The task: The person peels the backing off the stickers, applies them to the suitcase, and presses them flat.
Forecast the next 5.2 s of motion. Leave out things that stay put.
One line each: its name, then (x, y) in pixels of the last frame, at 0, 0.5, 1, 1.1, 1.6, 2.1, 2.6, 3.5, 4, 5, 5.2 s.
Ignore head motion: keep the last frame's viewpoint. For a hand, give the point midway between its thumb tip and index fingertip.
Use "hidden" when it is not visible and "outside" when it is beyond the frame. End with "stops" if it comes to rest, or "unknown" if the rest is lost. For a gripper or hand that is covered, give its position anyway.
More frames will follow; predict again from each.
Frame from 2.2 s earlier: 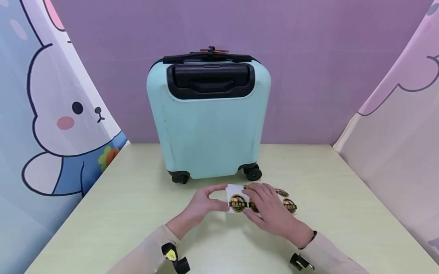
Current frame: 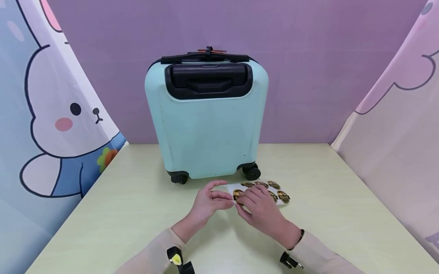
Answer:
round black and gold sticker: (240, 196) (240, 195) (239, 195) (239, 195) (239, 194) (240, 194) (241, 194) (244, 195) (245, 196) (251, 192) (252, 191)
right hand: (236, 203) (237, 203) (239, 204) (239, 203) (241, 202) (243, 199) (245, 196) (248, 195) (250, 194) (259, 192) (260, 192)

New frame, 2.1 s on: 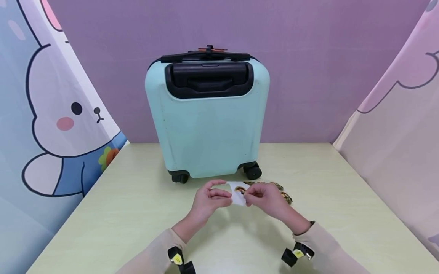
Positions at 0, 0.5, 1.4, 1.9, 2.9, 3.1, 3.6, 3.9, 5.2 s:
white sticker sheet: (259, 194) (259, 194) (259, 194) (259, 194) (260, 198) (260, 198) (261, 200) (262, 202) (265, 206)
round black and gold sticker: (241, 193) (242, 193) (245, 195) (246, 195) (252, 191) (253, 190) (256, 186) (256, 185) (254, 178)
left hand: (228, 192) (228, 192) (227, 193) (227, 193) (225, 194) (225, 195) (225, 196) (224, 197) (223, 201)
right hand: (243, 199) (245, 196) (249, 194) (251, 194) (260, 192) (261, 191) (264, 188) (264, 185) (263, 179)

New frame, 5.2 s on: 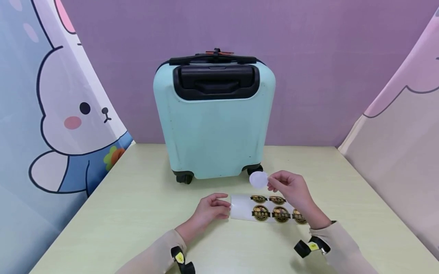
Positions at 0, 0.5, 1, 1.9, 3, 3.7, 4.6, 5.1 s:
round black and gold sticker: (259, 180) (258, 178) (254, 177) (246, 183) (242, 183) (241, 186) (242, 193) (242, 197)
left hand: (227, 203) (229, 196) (233, 187) (237, 184) (234, 185) (232, 187) (233, 189) (234, 190)
right hand: (267, 181) (266, 180) (263, 180) (254, 190) (254, 193) (258, 189) (252, 186) (248, 192)

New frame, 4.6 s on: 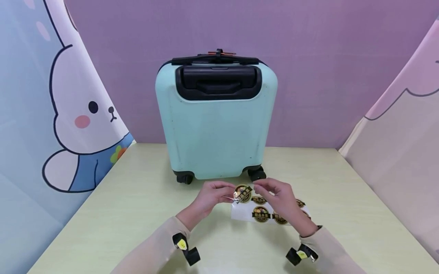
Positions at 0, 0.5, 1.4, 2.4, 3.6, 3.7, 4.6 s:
round black and gold sticker: (243, 193) (243, 197) (242, 196) (239, 177) (231, 147) (228, 144) (206, 123)
left hand: (234, 189) (235, 191) (234, 190) (229, 174) (221, 142) (218, 139) (191, 120)
right hand: (253, 187) (249, 193) (249, 193) (246, 175) (238, 146) (236, 144) (217, 120)

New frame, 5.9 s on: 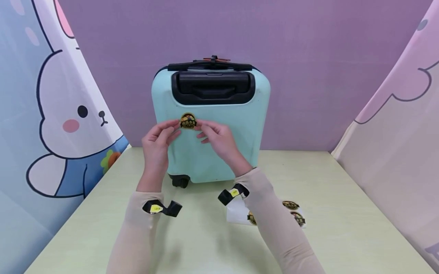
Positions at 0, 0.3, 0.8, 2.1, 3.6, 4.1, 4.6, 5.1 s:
left hand: (172, 123) (175, 124) (172, 124) (161, 127) (165, 130) (165, 131) (168, 138) (183, 153)
right hand: (196, 123) (196, 126) (197, 127) (203, 116) (195, 114) (213, 109) (227, 119) (239, 139)

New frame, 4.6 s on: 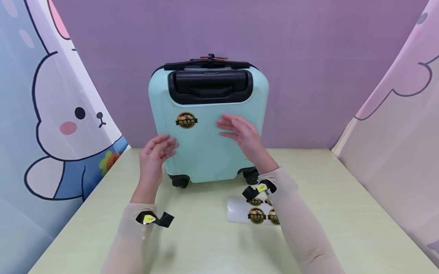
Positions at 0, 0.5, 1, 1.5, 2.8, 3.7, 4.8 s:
white sticker sheet: (265, 211) (265, 211) (265, 211) (265, 211) (265, 210) (261, 204) (254, 199)
left hand: (166, 138) (182, 153) (195, 167) (212, 187) (227, 212) (228, 197) (224, 181)
right hand: (225, 118) (238, 138) (243, 157) (246, 175) (256, 201) (258, 199) (243, 197)

